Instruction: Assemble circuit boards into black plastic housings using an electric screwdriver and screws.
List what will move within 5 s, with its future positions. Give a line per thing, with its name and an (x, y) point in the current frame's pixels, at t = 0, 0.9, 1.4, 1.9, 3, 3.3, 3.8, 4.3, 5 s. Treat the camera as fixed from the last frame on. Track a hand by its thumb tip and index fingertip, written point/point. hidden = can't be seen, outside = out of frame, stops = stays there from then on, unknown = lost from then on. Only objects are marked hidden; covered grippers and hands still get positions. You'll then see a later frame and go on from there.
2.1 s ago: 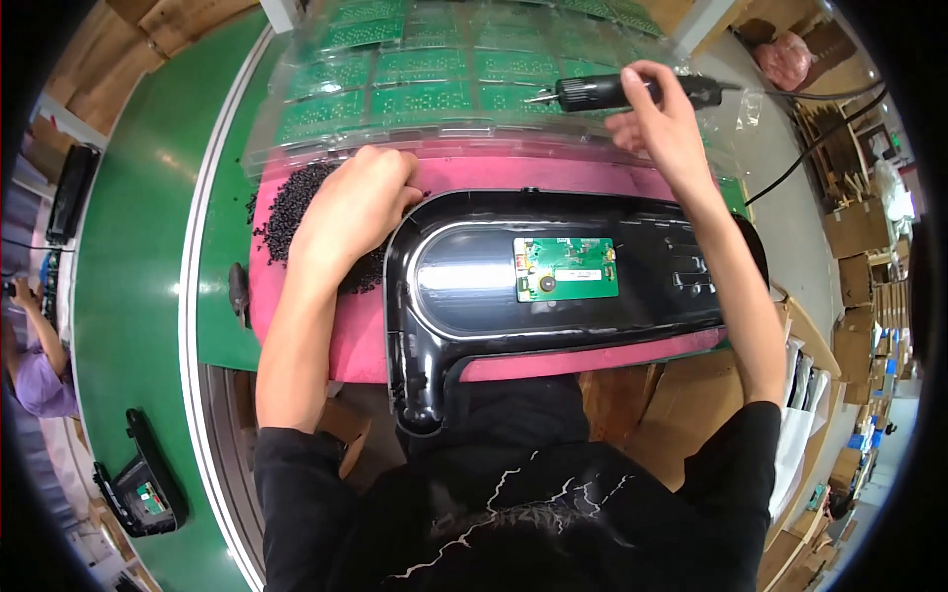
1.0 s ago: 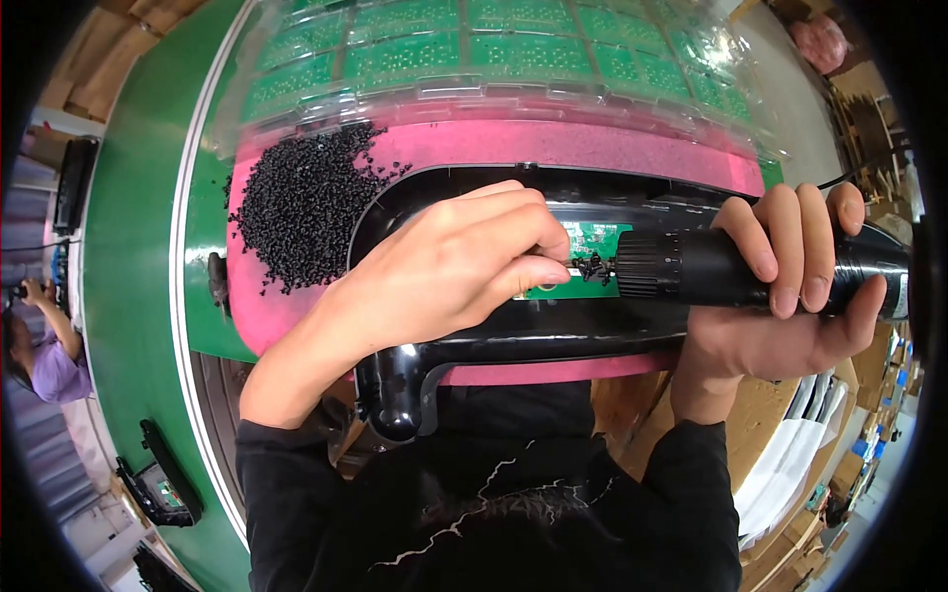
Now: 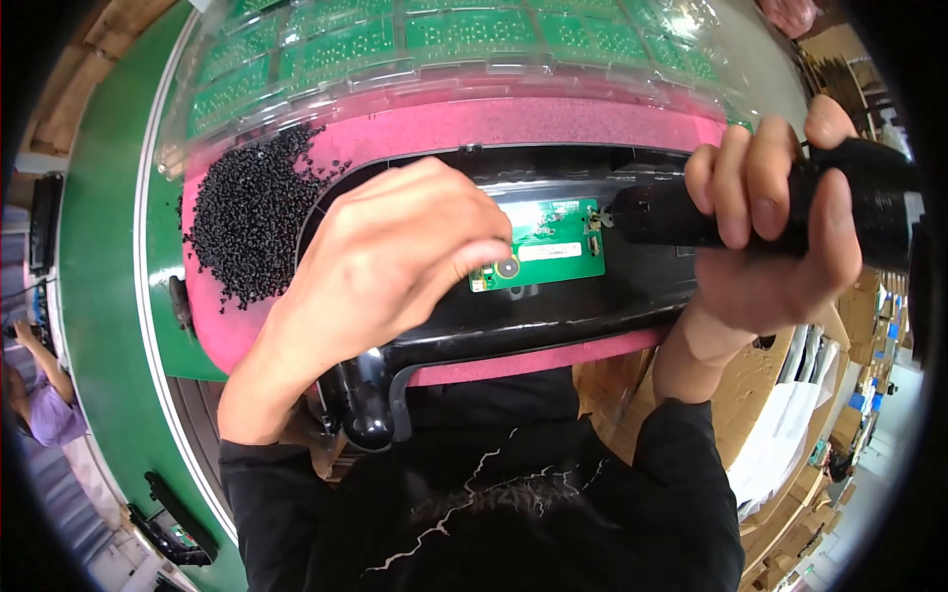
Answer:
black electric screwdriver: (755, 210) (751, 184) (735, 268) (716, 322) (606, 224) (646, 247) (688, 380) (651, 437) (674, 402)
left hand: (493, 252)/(490, 228) (469, 271)/(478, 264) (492, 275)/(489, 256) (500, 284)/(491, 266) (458, 241)/(462, 230) (472, 267)/(461, 249) (490, 304)/(481, 281) (489, 322)/(485, 301) (486, 312)/(474, 293)
right hand: (847, 202)/(813, 107) (742, 172)/(703, 103) (844, 340)/(849, 220) (823, 438)/(858, 308) (506, 272)/(511, 146) (548, 287)/(555, 166) (812, 494)/(847, 379) outside/(786, 475) (788, 564)/(844, 443)

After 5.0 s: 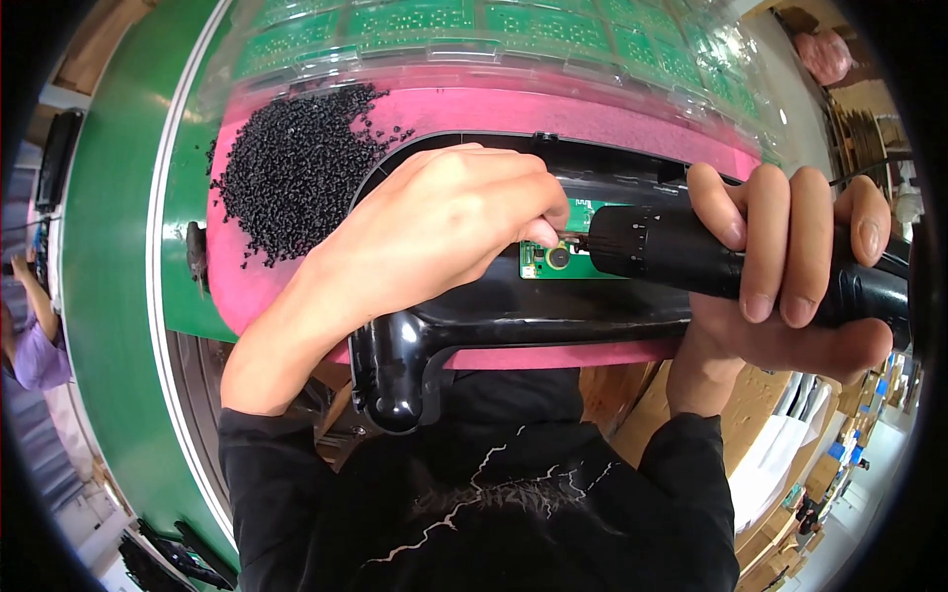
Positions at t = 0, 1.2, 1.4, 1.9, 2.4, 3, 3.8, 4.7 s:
black electric screwdriver: (748, 266) (731, 265) (731, 266) (717, 231) (767, 228) (756, 227) (787, 175) (749, 202)
left hand: (558, 236)/(549, 217) (533, 185)/(550, 148) (545, 190)/(535, 166) (549, 197)/(514, 191) (569, 234)/(554, 209) (558, 242)/(557, 211) (502, 126)/(501, 74) (555, 244)/(550, 206)
right hand: (867, 396)/(874, 263) (740, 372)/(731, 227) (685, 375)/(698, 225) (726, 302)/(708, 181) (883, 306)/(868, 200) (886, 341)/(873, 187) (821, 174)/(778, 121) (858, 234)/(836, 150)

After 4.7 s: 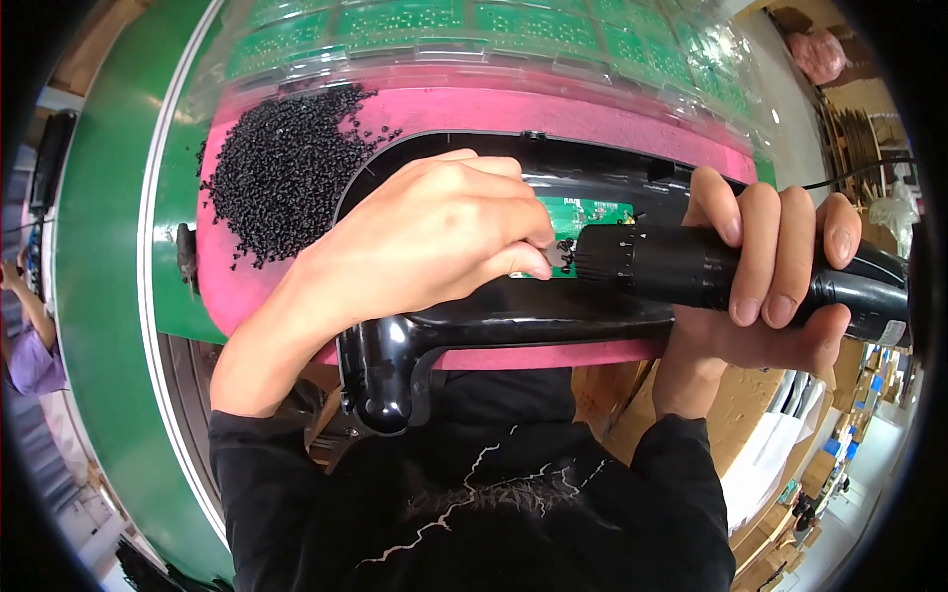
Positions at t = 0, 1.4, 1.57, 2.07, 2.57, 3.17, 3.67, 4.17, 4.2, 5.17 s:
black electric screwdriver: (741, 272) (782, 237) (761, 180) (712, 146) stops
black plastic housing: (567, 249) (567, 249) (567, 249) (563, 242) (595, 246) (614, 284) (96, 364) (97, 328) (102, 314) hidden
left hand: (536, 278)/(535, 240) (549, 258)/(594, 115) (550, 253)/(597, 113) (470, 142)/(483, 102) (485, 177)/(499, 145) (400, 286)/(398, 255) (146, 460)/(133, 443) (114, 332)/(102, 331) (111, 331)/(104, 328) (586, 403)/(607, 388)
right hand: (838, 361)/(847, 261) (808, 315)/(774, 205) (818, 157)/(763, 110) (802, 153)/(836, 140) unknown

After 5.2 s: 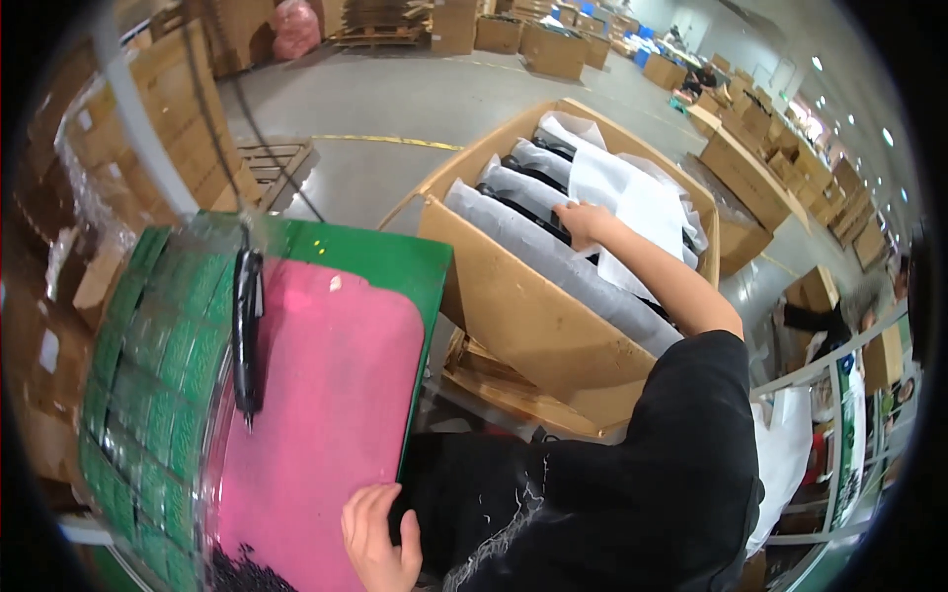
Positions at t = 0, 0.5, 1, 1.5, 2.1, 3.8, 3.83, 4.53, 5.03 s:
black plastic housing: (570, 237) (655, 153) (389, 392) (317, 504) (304, 513) stops
green circuit board: hidden hidden hidden hidden (95, 499) (306, 503) (306, 503) (307, 503) (292, 510)
left hand: (405, 512)/(397, 495) (443, 516)/(429, 493) (348, 559)/(324, 545) (268, 508)/(254, 506) (237, 509)/(220, 515) (333, 555)/(279, 529) (333, 555)/(279, 530) (328, 551)/(274, 526) (324, 548)/(268, 525)
right hand: (571, 238)/(563, 221) (692, 127)/(691, 110) (333, 357)/(311, 343) (151, 474)/(126, 468) (122, 503)/(64, 467) (345, 459)/(293, 449) (346, 459)/(292, 450) (344, 460)/(294, 449) (353, 460)/(281, 434)

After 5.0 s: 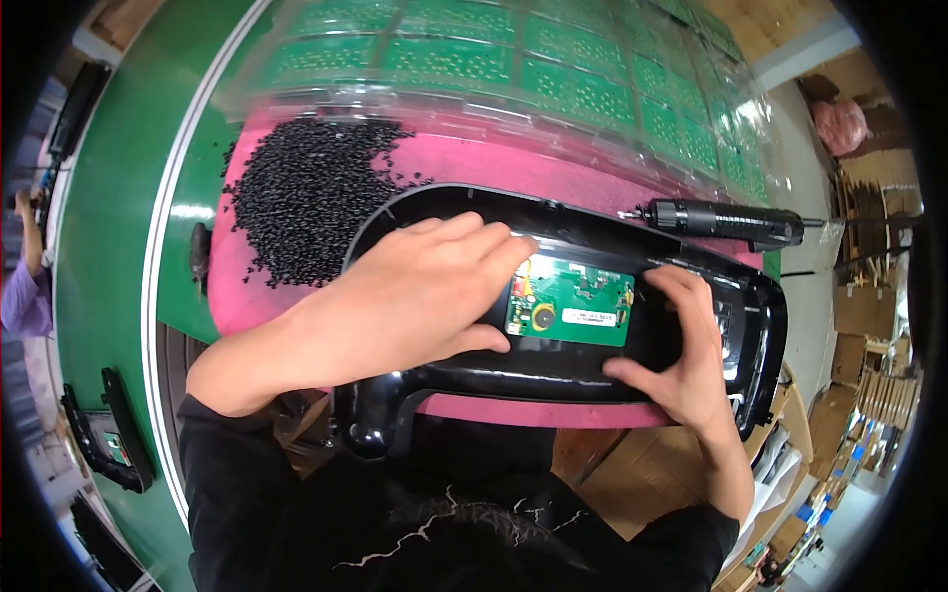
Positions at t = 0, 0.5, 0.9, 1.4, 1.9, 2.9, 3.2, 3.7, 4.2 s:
black electric screwdriver: (720, 221) (729, 218) (736, 176) (721, 156) (733, 176) (766, 268) (723, 297) (739, 349) (734, 366)
left hand: (496, 336)/(528, 250) (474, 220)/(476, 191) (597, 544)/(591, 528) (641, 503)/(638, 522) (621, 498)/(620, 513) (552, 282)/(587, 232) (538, 280)/(546, 255) (533, 274)/(539, 256) (530, 303)/(534, 288)
right hand: (619, 365)/(658, 275) (780, 215)/(783, 200) (777, 149)/(801, 135) (720, 155)/(756, 106) (741, 177)/(773, 130) (875, 292)/(861, 248) (826, 320)/(815, 266) (829, 425)/(844, 350) (818, 452)/(841, 367)

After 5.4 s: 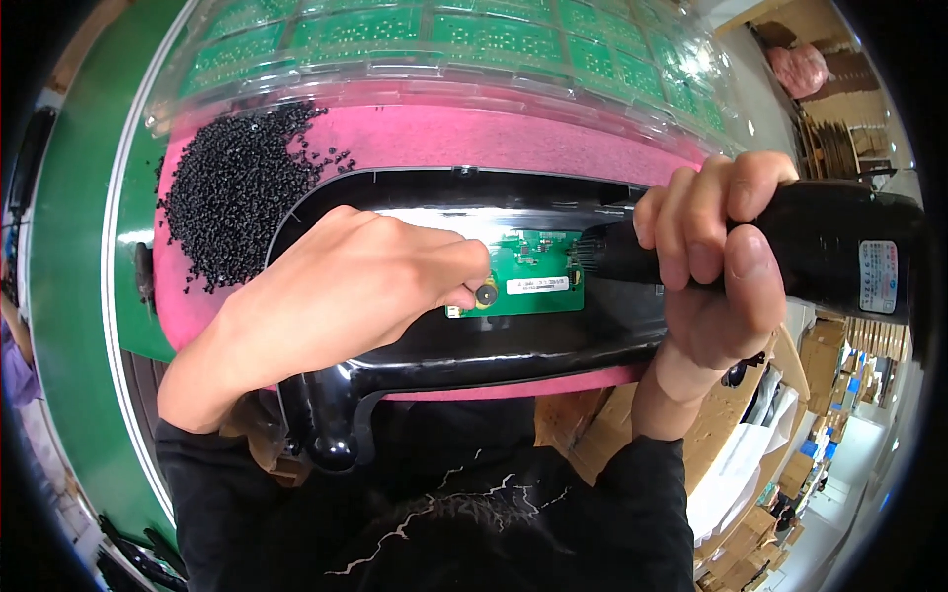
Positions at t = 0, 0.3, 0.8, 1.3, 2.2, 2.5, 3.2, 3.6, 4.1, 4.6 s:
black electric screwdriver: (748, 249) (747, 246) (713, 308) (694, 302) (655, 184) (640, 215) (709, 332) (666, 374) (644, 396) (723, 371)
left hand: (460, 303)/(456, 282) (467, 299)/(463, 278) (489, 304)/(477, 268) (464, 224)/(467, 214) (453, 237)/(447, 217) (455, 241)/(448, 219) (478, 271)/(479, 248) (475, 254)/(477, 232) (477, 246)/(458, 230) (489, 297)/(476, 264)
right hand: (743, 236)/(744, 179) (732, 246)/(729, 170) (821, 369)/(837, 277) (785, 373)/(812, 263) (523, 192)/(555, 99) (510, 264)/(551, 160) (808, 396)/(831, 285) (626, 452)/(687, 311) (480, 425)/(536, 332) (801, 475)/(834, 359)

